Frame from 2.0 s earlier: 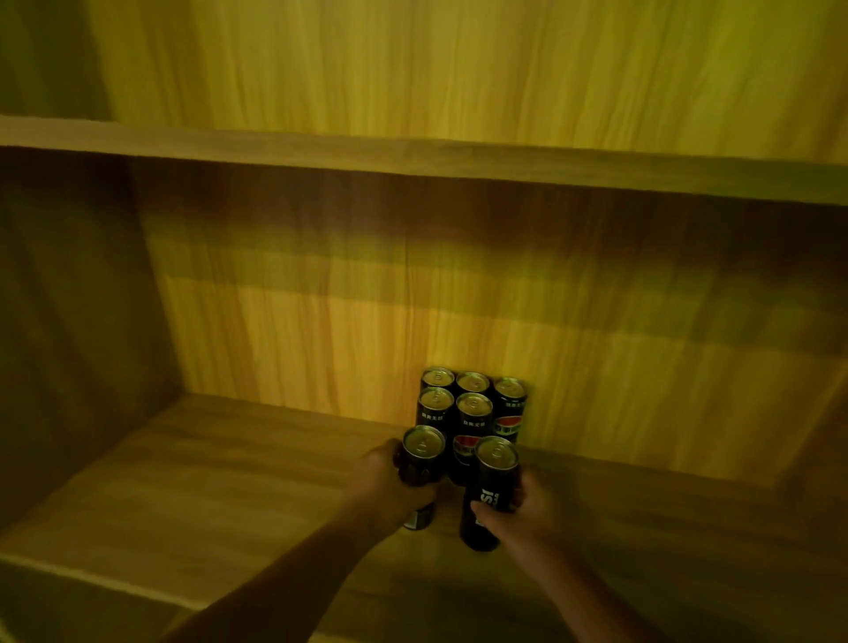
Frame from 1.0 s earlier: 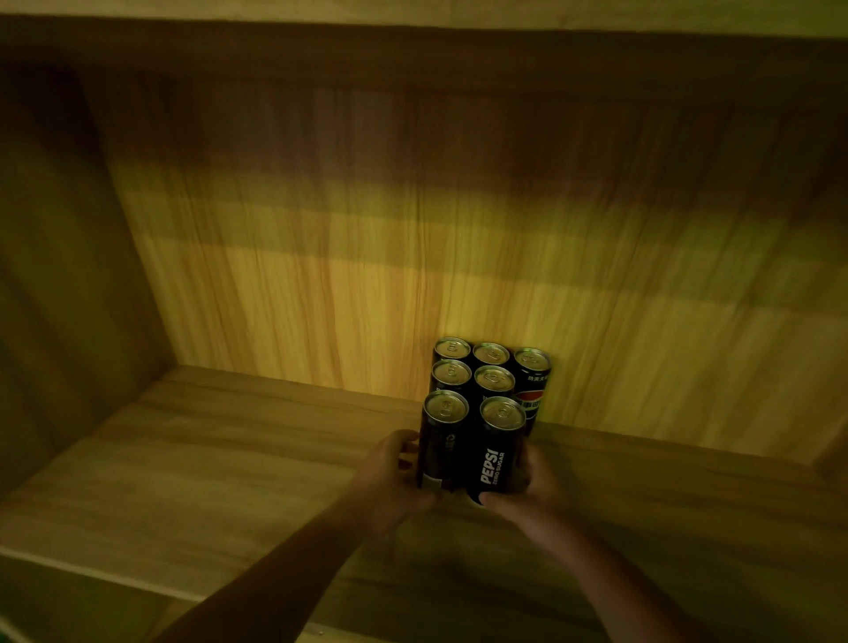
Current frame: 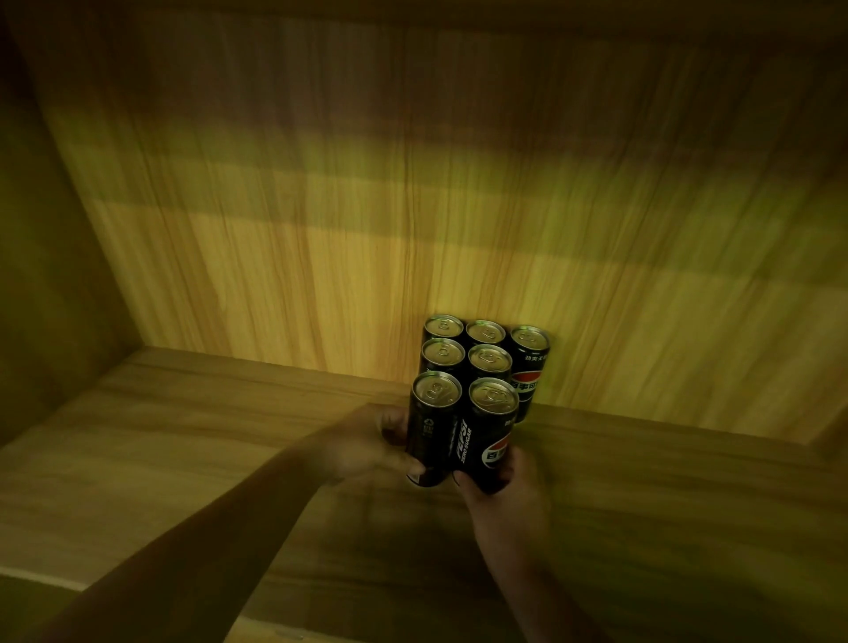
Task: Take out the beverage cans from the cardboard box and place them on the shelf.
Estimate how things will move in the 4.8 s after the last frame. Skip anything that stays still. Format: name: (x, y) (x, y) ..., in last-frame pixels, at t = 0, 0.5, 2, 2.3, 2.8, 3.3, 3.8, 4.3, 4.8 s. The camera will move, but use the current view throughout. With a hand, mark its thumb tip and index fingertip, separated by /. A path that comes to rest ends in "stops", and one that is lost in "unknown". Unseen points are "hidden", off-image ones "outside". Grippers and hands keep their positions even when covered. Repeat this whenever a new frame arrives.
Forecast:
left hand: (419, 473)/(431, 437) (448, 493)/(396, 415) (417, 475)/(424, 427) (457, 492)/(404, 419) (450, 457)/(399, 425) (434, 464)/(415, 413) (417, 467)/(430, 428) (416, 474)/(420, 415) (453, 474)/(400, 431)
right hand: (453, 474)/(493, 447) (462, 492)/(504, 428) (459, 472)/(496, 437) (460, 481)/(506, 435) (478, 483)/(525, 434) (478, 485)/(522, 434) (492, 500)/(521, 442) (497, 502)/(526, 447) (490, 495)/(524, 437)

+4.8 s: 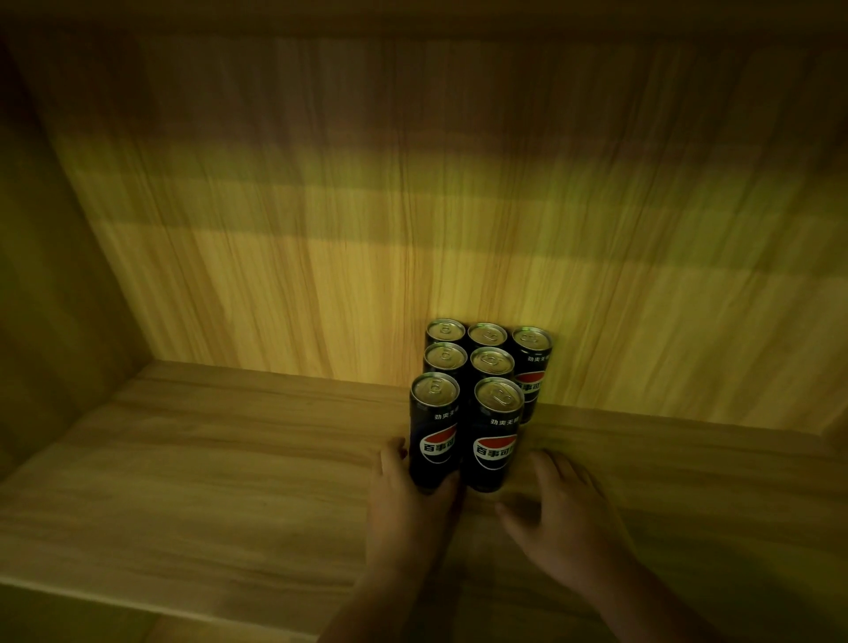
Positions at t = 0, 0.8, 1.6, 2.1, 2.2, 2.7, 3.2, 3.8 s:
left hand: (459, 477)/(406, 436) (440, 473)/(429, 427) (445, 628)/(422, 499) outside outside unknown
right hand: (496, 497)/(529, 438) (491, 508)/(524, 440) (510, 599)/(559, 511) outside outside unknown

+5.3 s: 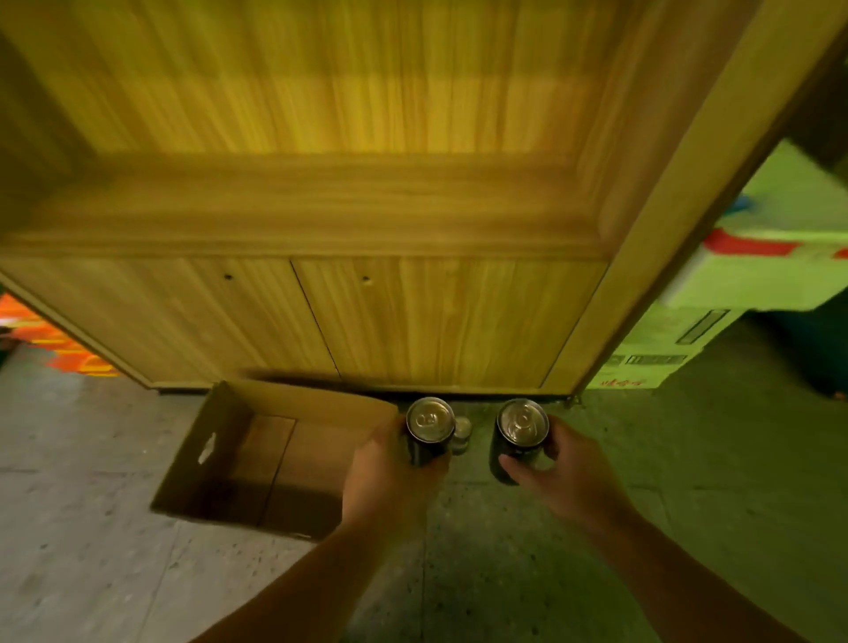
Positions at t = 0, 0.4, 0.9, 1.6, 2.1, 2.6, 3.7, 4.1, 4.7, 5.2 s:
black Pepsi can: (429, 432) outside hidden outside outside outside outside outside outside outside
black Pepsi can: (517, 440) outside hidden outside outside outside outside stops
left hand: (451, 451)/(426, 412) outside unknown
right hand: (500, 461)/(521, 411) outside unknown

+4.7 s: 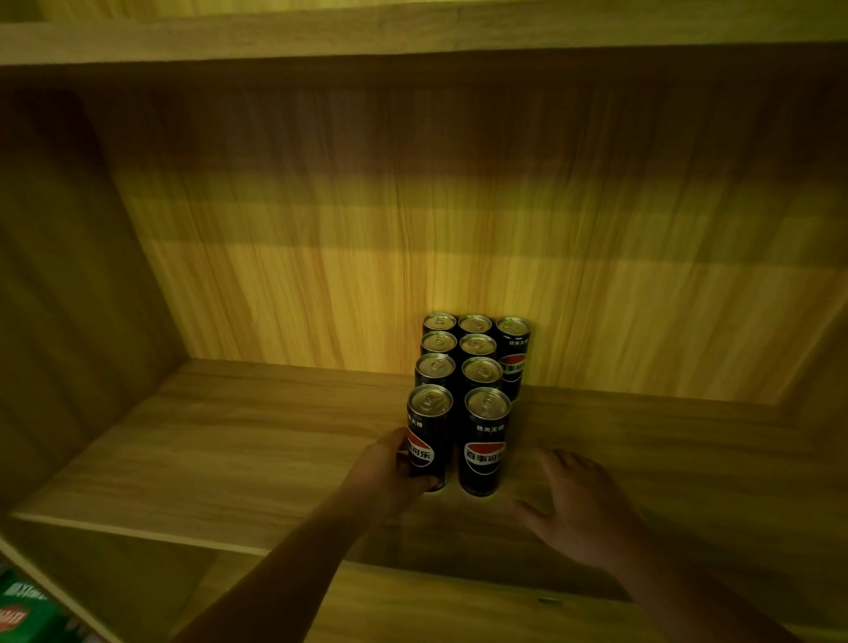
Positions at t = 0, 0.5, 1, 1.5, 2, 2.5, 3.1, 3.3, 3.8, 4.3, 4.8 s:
left hand: (436, 483)/(429, 437) (449, 475)/(428, 443) (451, 516)/(411, 445) (496, 638)/(447, 522) outside outside outside outside outside outside outside
right hand: (507, 494)/(529, 439) (503, 489)/(527, 436) (506, 505)/(527, 447) (561, 575)/(575, 484) outside outside outside outside outside outside outside

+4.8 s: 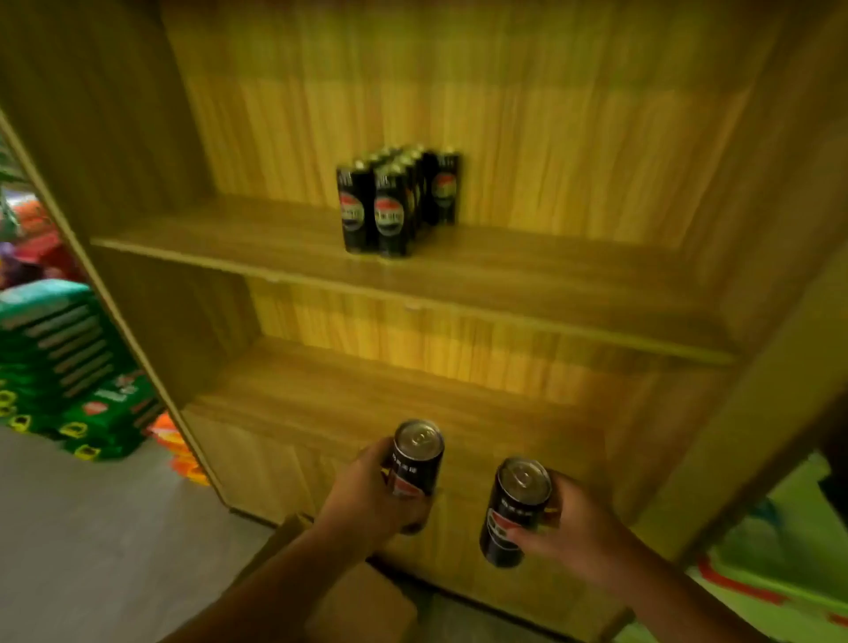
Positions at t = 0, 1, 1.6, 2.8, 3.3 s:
black Pepsi can: (415, 473) (281, 184) (323, 212) (338, 223) (345, 228)
black Pepsi can: (513, 512) (384, 200) (371, 213) (379, 227) (379, 229)
left hand: (429, 507)/(414, 447) (299, 199)/(286, 174) (339, 222)/(328, 208) (345, 251)/(337, 227) (349, 258)/(344, 237)
right hand: (502, 542)/(512, 483) (365, 200)/(387, 161) (357, 217)/(379, 183) (370, 232)/(390, 208) (369, 230)/(392, 219)

